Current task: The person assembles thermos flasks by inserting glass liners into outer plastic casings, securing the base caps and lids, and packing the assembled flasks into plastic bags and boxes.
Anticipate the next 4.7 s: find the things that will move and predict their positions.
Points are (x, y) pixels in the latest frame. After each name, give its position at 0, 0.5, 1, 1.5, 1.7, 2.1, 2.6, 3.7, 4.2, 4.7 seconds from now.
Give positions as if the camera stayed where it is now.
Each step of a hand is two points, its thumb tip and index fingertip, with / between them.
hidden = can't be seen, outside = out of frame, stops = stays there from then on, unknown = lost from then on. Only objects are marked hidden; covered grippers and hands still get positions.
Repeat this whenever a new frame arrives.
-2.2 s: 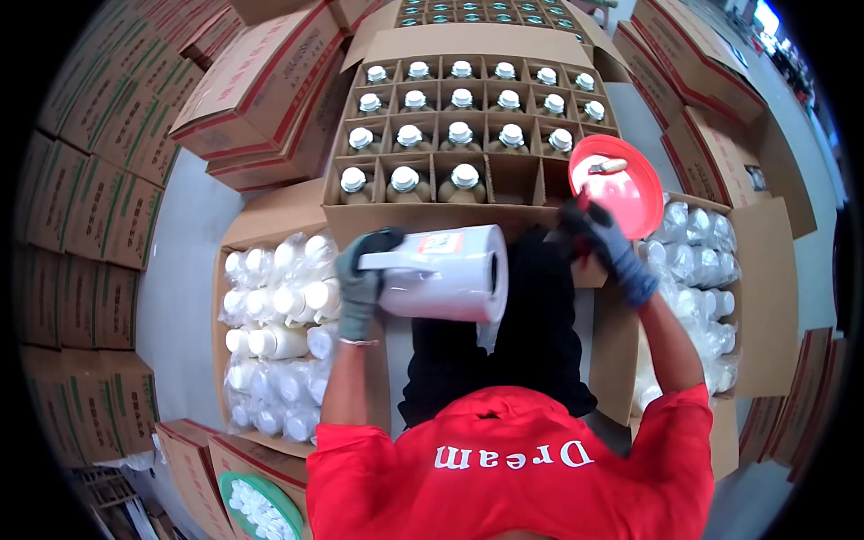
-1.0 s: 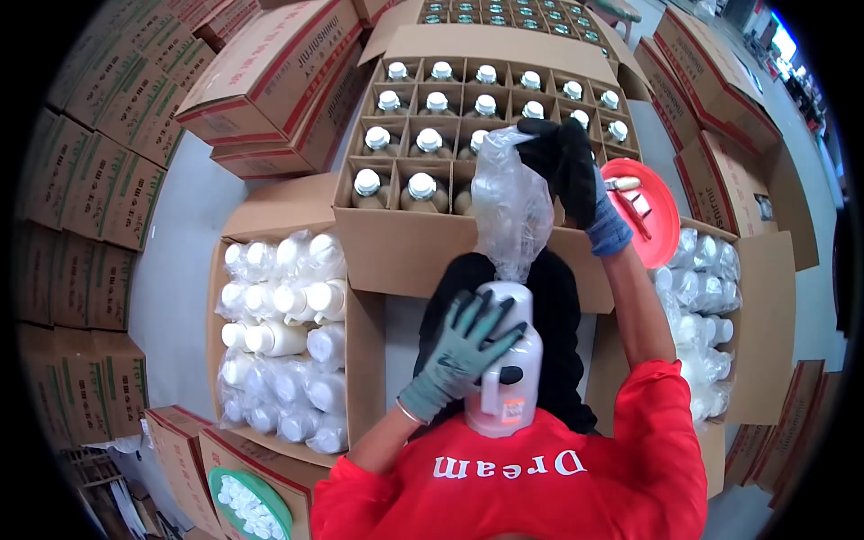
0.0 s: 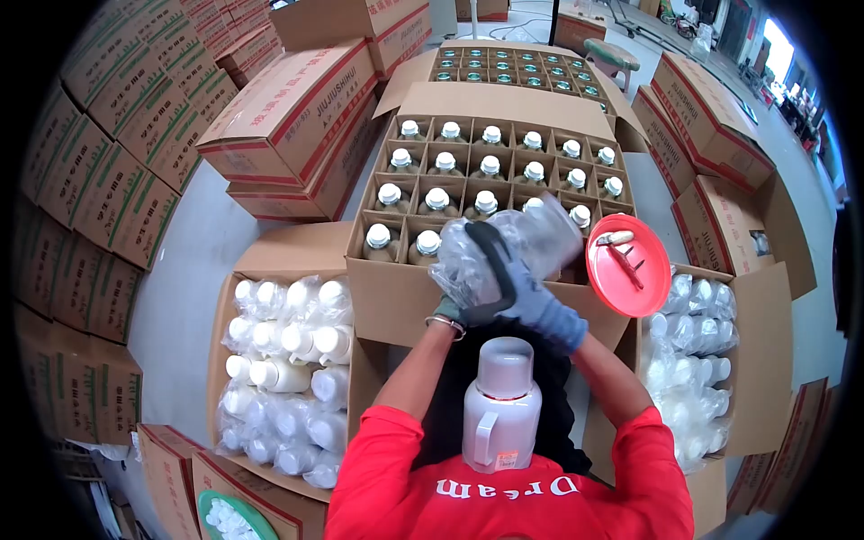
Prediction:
lavender thermos flask: (501, 409) (501, 409) (501, 409) (495, 410) (494, 407) (445, 414) (298, 417) (295, 382) stops
clear plastic bag: (506, 250) (485, 313) (506, 319) (519, 392) (497, 400) (442, 409) (296, 419) (295, 382) stops
white thermos casing: (285, 377) (285, 377) (285, 377) (285, 377) (285, 377) (285, 377) (285, 377) (274, 369) (304, 358) (540, 329)
white cup lid: (263, 374) (263, 374) (263, 374) (263, 374) (263, 374) (263, 374) (263, 374) (264, 367) (273, 426) (416, 423)
left hand: (490, 289)/(483, 259) (411, 332)/(418, 316) (426, 326)/(462, 335) (464, 452)/(478, 444) (444, 466)/(447, 459) (412, 431)/(401, 413) (304, 449)/(308, 438) (277, 371)/(252, 363) (275, 432)/(262, 424) (439, 440)/(427, 405)
right hand: (474, 301)/(479, 231) (556, 298)/(548, 295) (532, 322)/(537, 303) (552, 422)/(542, 398) (544, 473)/(531, 460) (521, 468)/(515, 454) (377, 400)/(365, 389) (404, 360)/(401, 349) (374, 369)/(377, 319) (588, 325)/(588, 302)

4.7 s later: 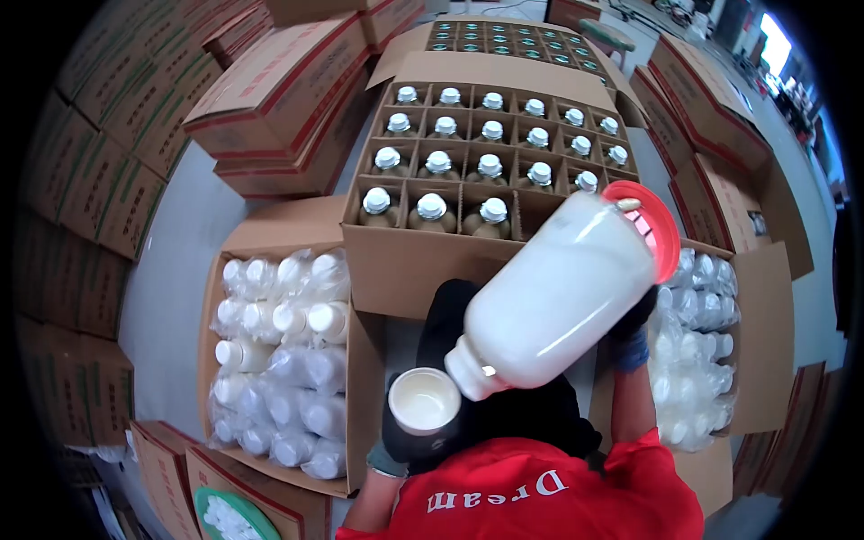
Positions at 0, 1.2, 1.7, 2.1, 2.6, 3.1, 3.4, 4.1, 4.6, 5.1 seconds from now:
white thermos casing: (556, 293) (527, 381) (532, 382) (532, 386) (537, 394) (537, 394) (537, 394) (501, 388) stops
white cup lid: (424, 402) (659, 216) stops
white base cap with black center: hidden (521, 342) (522, 337) (534, 341) (529, 258) (534, 258) (508, 260) (625, 229) stops
silver glass liner with white stopper: (489, 219) (489, 219) (489, 219) (489, 219) (489, 219) (489, 219) (489, 219) (489, 219) (493, 219) (469, 211)
left hand: (452, 420)/(438, 380) (456, 337)/(469, 326) (436, 322)/(474, 318) (457, 339)/(460, 318) (519, 285)/(498, 241) (511, 290)/(486, 260) (458, 300)/(464, 294) (512, 296)/(506, 267) (521, 307)/(514, 295) (459, 247)/(452, 231)
right hand: (612, 284)/(609, 262) (560, 346)/(556, 326) (564, 337)/(567, 322) (567, 347)/(569, 312) (514, 306)/(522, 265) (551, 285)/(562, 242) (540, 303)/(547, 239) (609, 196)/(616, 178) (503, 222)/(488, 193) (505, 185)/(499, 160)

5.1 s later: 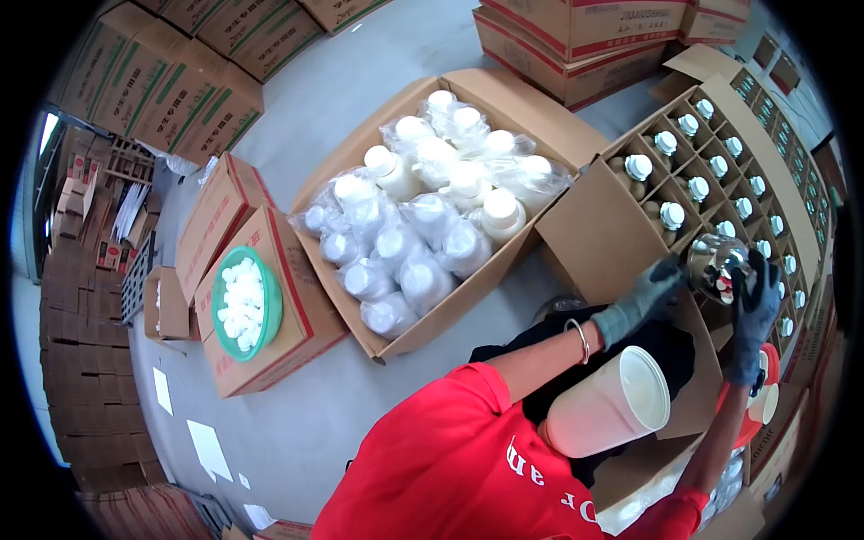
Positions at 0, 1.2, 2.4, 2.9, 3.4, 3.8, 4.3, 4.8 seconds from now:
white thermos casing: (605, 404) (556, 391) (633, 361) (636, 423) (653, 433) (653, 433) (634, 432) (631, 447)
white base cap with black center: (751, 381) (751, 381) (751, 381) (751, 379) (742, 338) (666, 366) (626, 392) (619, 448)
silver glass liner with white stopper: (715, 266) hidden (658, 413) (643, 401) (650, 414) (650, 414) hidden hidden
left hand: (685, 280)/(683, 259) (525, 356)/(539, 332) (573, 330)/(580, 317) (635, 404)/(637, 377) (730, 393)/(758, 341) (644, 405)/(686, 379) (604, 420)/(653, 401) (618, 393)/(633, 366)
right hand: (743, 274)/(756, 254) (584, 452)/(622, 411) (626, 423)/(691, 392) (750, 389)/(768, 370) (743, 361)/(770, 339) (688, 367)/(685, 352) (661, 383)/(656, 369) (644, 460)/(660, 438)

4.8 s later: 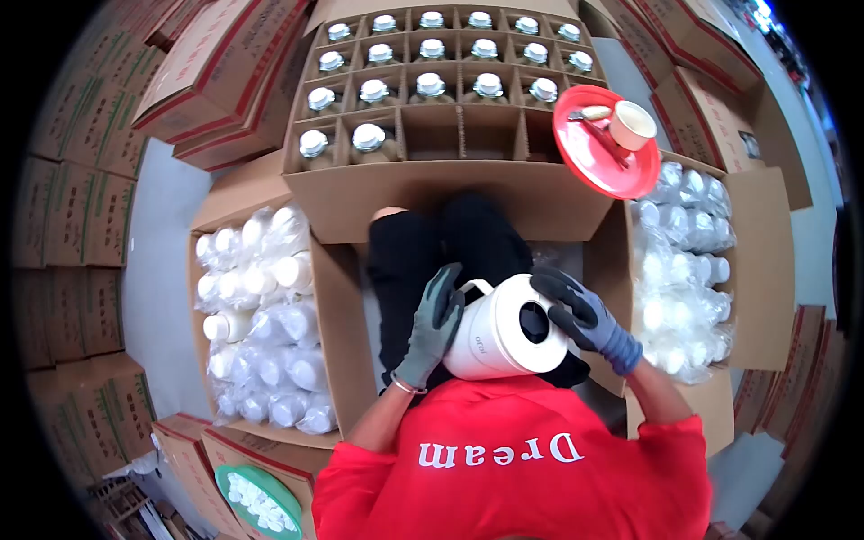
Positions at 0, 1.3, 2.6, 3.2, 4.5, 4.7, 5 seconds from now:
red two-pronged wrench: (606, 143) (606, 143) (606, 143) (606, 143) (560, 187) (536, 280) (532, 276)
white thermos casing: (499, 332) (526, 281) (493, 255) (424, 139) (441, 249) (429, 255) (427, 257)
white cup lid: (630, 126) (630, 126) (630, 126) (536, 206) hidden hidden hidden
white base cap with black center: (532, 323) (588, 278) (540, 235) hidden (474, 230) (465, 243) (459, 246)
left hand: (462, 299)/(450, 267) (509, 313)/(527, 295) (421, 249)/(429, 230) (448, 198)/(419, 169) (396, 237)/(398, 223) (401, 231)/(407, 222) (399, 220)/(412, 220)
right hand: (551, 313)/(541, 282) (552, 296)/(544, 254) (545, 199)/(540, 176) (540, 249)/(553, 180) (570, 209)/(549, 172) (531, 272)/(499, 274) (522, 266)/(489, 263)

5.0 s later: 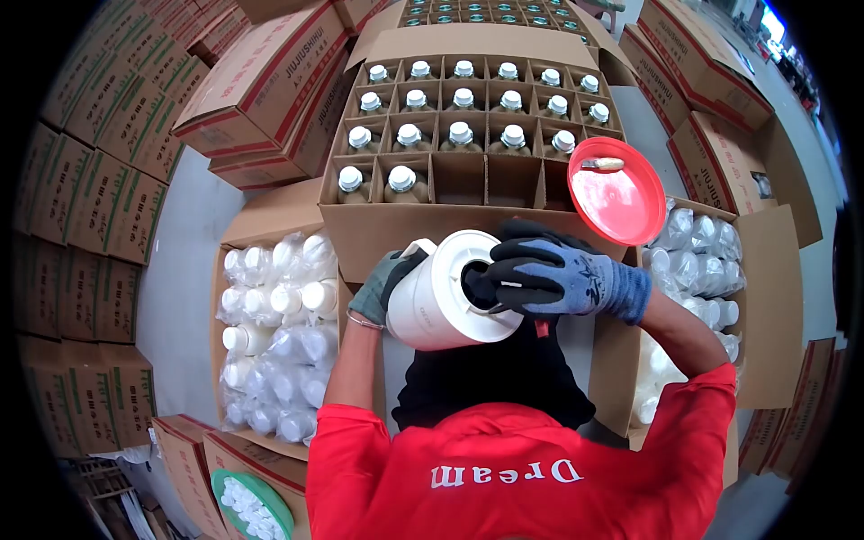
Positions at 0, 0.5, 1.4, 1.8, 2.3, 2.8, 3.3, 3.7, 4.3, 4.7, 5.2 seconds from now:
red two-pronged wrench: (540, 313) (535, 229) (623, 196) stops
white thermos casing: (448, 293) (465, 270) (480, 365) (486, 366) (493, 369) (493, 369) (493, 369) (495, 369) (528, 245) (700, 211) (758, 260)
white cup lid: hidden hidden (481, 296) (482, 299) (493, 309) (493, 309) (493, 309) (496, 318) (535, 109) (712, 144) (763, 223)
white base cap with black center: (478, 285) (518, 256) hidden hidden hidden hidden hidden hidden hidden hidden hidden
clear plastic bag: hidden hidden hidden (671, 288) (766, 192) (525, 144) (517, 287) (515, 368) (567, 257) (728, 221) (774, 266)
left hand: (426, 257)/(437, 258) (392, 251)/(404, 234) (493, 354)/(486, 304) (430, 316)/(445, 288) (596, 274)/(611, 197) (479, 151)/(476, 144) (428, 367)/(454, 352) (447, 370)/(451, 374) (492, 250)/(488, 239) (656, 222)/(663, 215) (719, 269)/(724, 266)
right hand: (530, 303)/(502, 298) (527, 242)/(528, 228) (657, 271)/(657, 265) (674, 266)/(673, 268) (752, 103)/(718, 73) (484, 193)/(481, 115) (544, 301)/(554, 266) (545, 431)/(541, 406) (751, 347)/(763, 347) (750, 351)/(755, 348) (704, 363)/(701, 359)

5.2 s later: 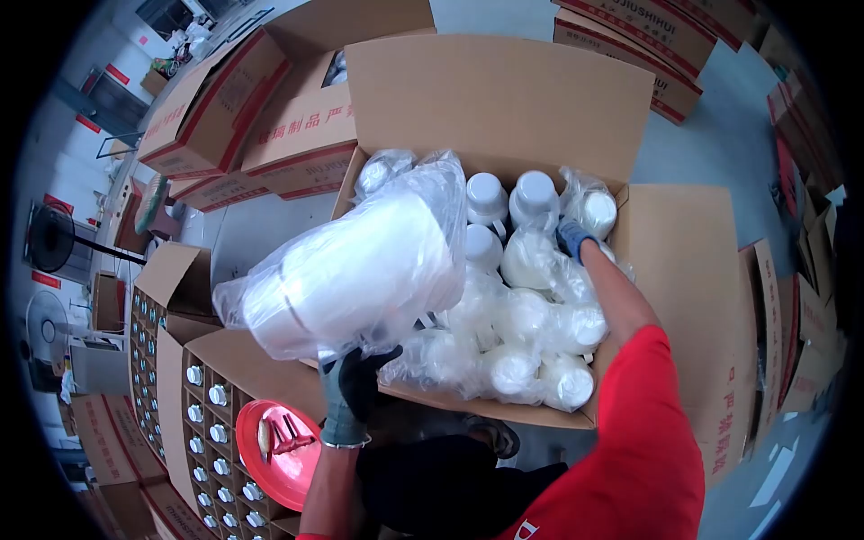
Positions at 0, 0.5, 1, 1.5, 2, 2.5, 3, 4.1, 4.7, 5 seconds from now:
white thermos casing: (358, 270) (518, 187) (571, 333) hidden hidden hidden hidden hidden hidden hidden
white cup lid: (267, 313) (486, 159) (583, 312) hidden hidden hidden hidden hidden hidden hidden
clear plastic bag: (354, 267) (518, 181) (571, 327) hidden hidden hidden hidden hidden hidden hidden
lavender thermos casing: (535, 205) (652, 210) outside outside outside stops
open cardboard box of thermos flasks: (479, 281) (479, 281) (479, 281) (479, 281) (485, 265) (461, 330) (358, 491) stops
left hand: (373, 352)/(371, 337) (502, 235)/(498, 228) outside/(320, 527) outside outside outside outside outside outside outside
right hand: (548, 227)/(543, 227) (676, 267)/(690, 235) outside outside (608, 423)/(615, 407) (512, 446)/(515, 420) outside outside outside outside

